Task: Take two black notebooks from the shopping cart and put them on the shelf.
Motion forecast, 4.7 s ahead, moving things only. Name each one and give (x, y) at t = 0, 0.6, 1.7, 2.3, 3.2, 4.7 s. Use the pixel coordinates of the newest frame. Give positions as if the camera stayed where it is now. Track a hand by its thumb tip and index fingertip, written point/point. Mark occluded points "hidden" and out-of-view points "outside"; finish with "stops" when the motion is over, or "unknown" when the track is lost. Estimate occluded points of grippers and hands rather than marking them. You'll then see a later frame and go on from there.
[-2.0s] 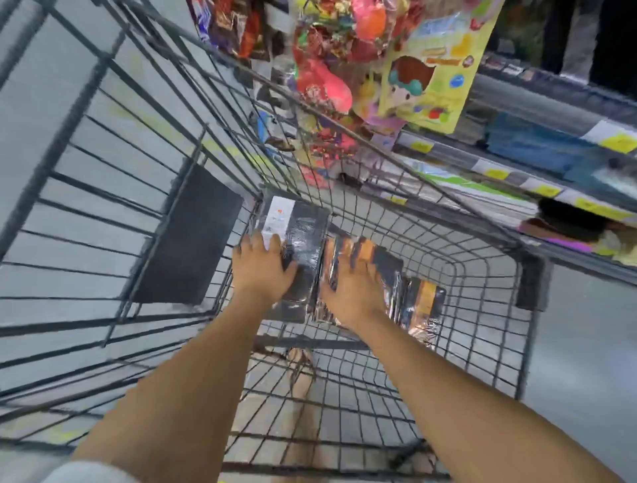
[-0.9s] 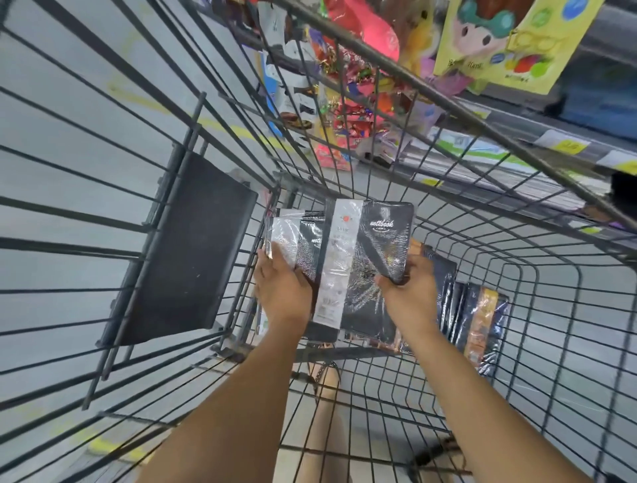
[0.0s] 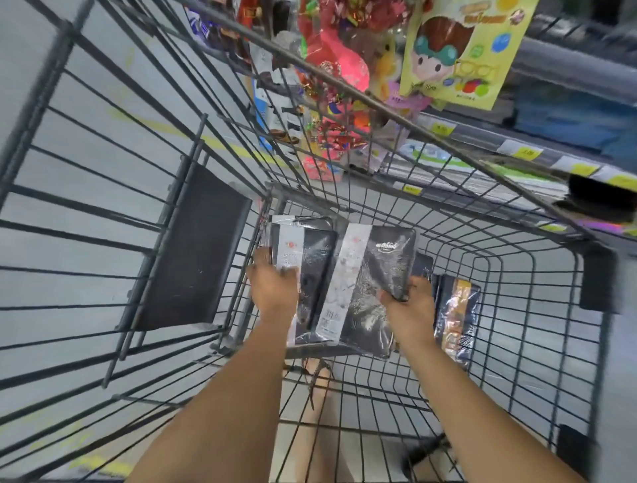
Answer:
black notebook with white band: (365, 288) (548, 377) outside outside outside hidden
black notebook with white band: (304, 279) (362, 354) outside outside outside outside
left hand: (291, 270)/(267, 249) (346, 320)/(300, 280) outside outside/(625, 80) outside outside
right hand: (379, 292)/(398, 280) (557, 366)/(573, 347) outside outside outside outside

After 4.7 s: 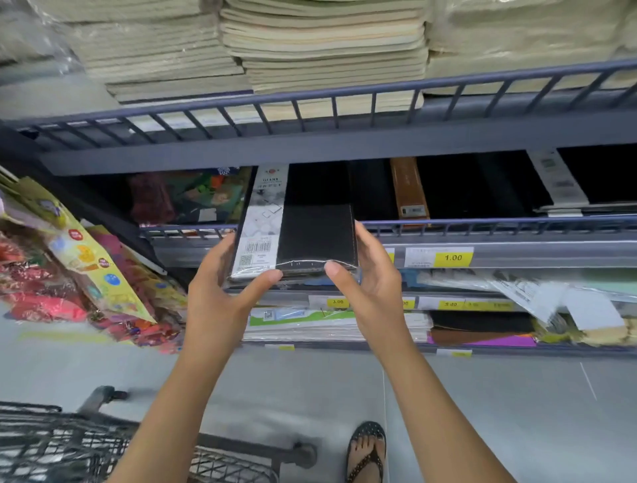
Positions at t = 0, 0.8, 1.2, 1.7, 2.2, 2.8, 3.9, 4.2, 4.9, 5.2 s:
black notebook with white band: (299, 219) (298, 202) (291, 205) stops
left hand: (282, 273)/(248, 230) (283, 240)/(232, 216) (284, 383)/(218, 333) outside outside outside outside outside outside outside
right hand: (323, 263)/(347, 222) (324, 236)/(352, 217) (376, 413)/(408, 345) unknown

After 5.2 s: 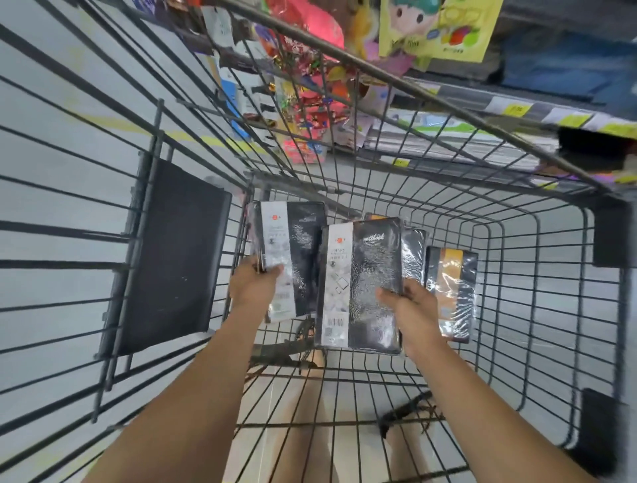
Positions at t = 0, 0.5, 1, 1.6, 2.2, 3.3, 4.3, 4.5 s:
black notebook with white band: (360, 286) (399, 297) outside outside outside outside outside outside
black notebook with white band: (290, 259) (302, 286) (600, 473) outside outside outside outside outside
left hand: (282, 264)/(269, 263) (285, 276)/(271, 268) (510, 443)/(457, 394) outside outside outside outside outside
right hand: (372, 290)/(381, 288) (417, 309)/(429, 303) outside outside outside outside outside outside

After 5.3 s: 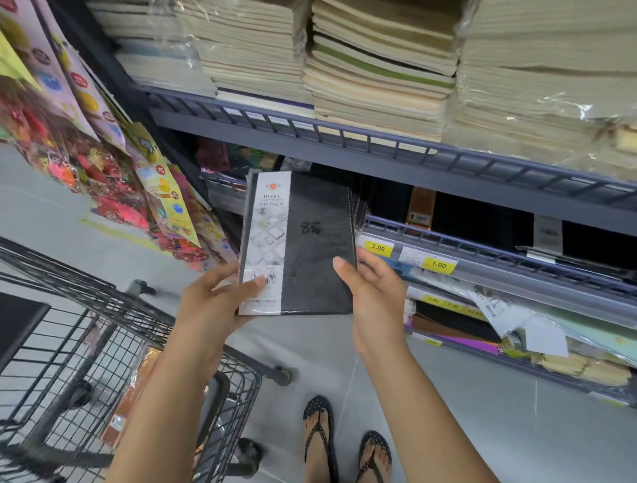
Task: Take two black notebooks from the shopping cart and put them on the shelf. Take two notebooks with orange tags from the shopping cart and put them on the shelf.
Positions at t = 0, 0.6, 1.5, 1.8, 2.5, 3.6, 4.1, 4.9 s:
black notebook with white band: (299, 244) (308, 208) (319, 194) stops
black notebook with orange band: hidden hidden hidden hidden hidden (127, 402) (147, 420) (112, 435)
black notebook with orange band: hidden hidden hidden hidden hidden hidden (153, 381) (133, 393)
left hand: (261, 277)/(253, 258) (270, 212)/(267, 209) (303, 209)/(276, 183) (309, 210)/(274, 184) (189, 390)/(177, 350) (127, 422)/(135, 380) (134, 406)/(144, 378) (114, 414)/(123, 386)
right hand: (334, 262)/(349, 246) (334, 214)/(359, 207) (330, 221)/(365, 203) (332, 214)/(368, 198) (206, 436)/(242, 391) (147, 423)/(170, 415) (170, 435)/(189, 437) (152, 443)/(172, 442)

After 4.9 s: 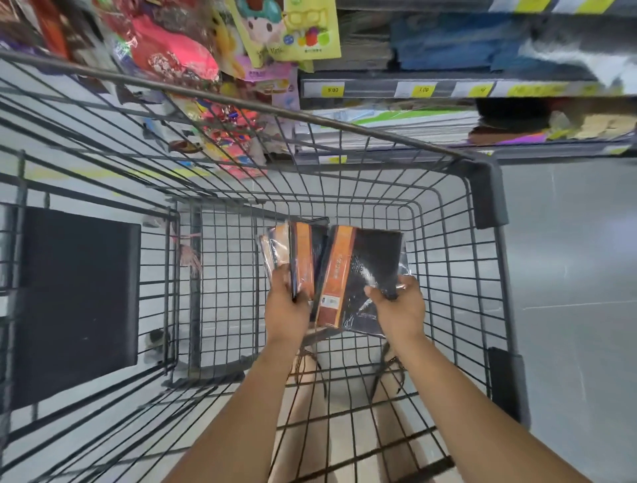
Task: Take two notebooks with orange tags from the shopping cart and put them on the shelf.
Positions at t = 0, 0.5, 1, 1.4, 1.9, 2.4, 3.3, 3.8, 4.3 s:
black notebook with orange band: (360, 279) (431, 249) outside outside outside outside outside outside hidden
black notebook with orange band: (309, 264) (275, 253) (546, 229) outside outside (622, 41) outside outside outside
left hand: (304, 288)/(292, 265) (268, 276)/(238, 246) (529, 280)/(475, 225) outside outside (613, 53)/(583, 32) outside/(616, 9) outside outside
right hand: (366, 288)/(385, 279) (419, 254)/(449, 224) outside outside outside outside outside outside outside

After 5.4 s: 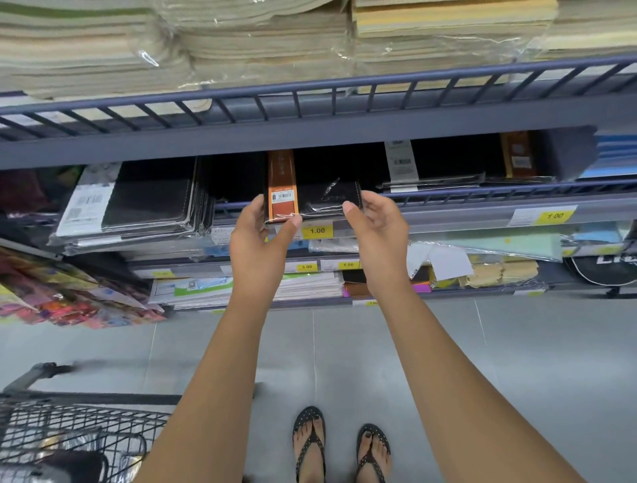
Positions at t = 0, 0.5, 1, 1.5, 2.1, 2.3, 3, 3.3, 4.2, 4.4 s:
black notebook with orange band: hidden hidden hidden hidden hidden (18, 479) outside outside outside outside
left hand: (298, 215)/(279, 196) (244, 351)/(219, 323) outside outside outside outside outside outside outside outside
right hand: (345, 205)/(359, 193) (294, 364)/(317, 328) outside outside outside outside outside outside outside outside

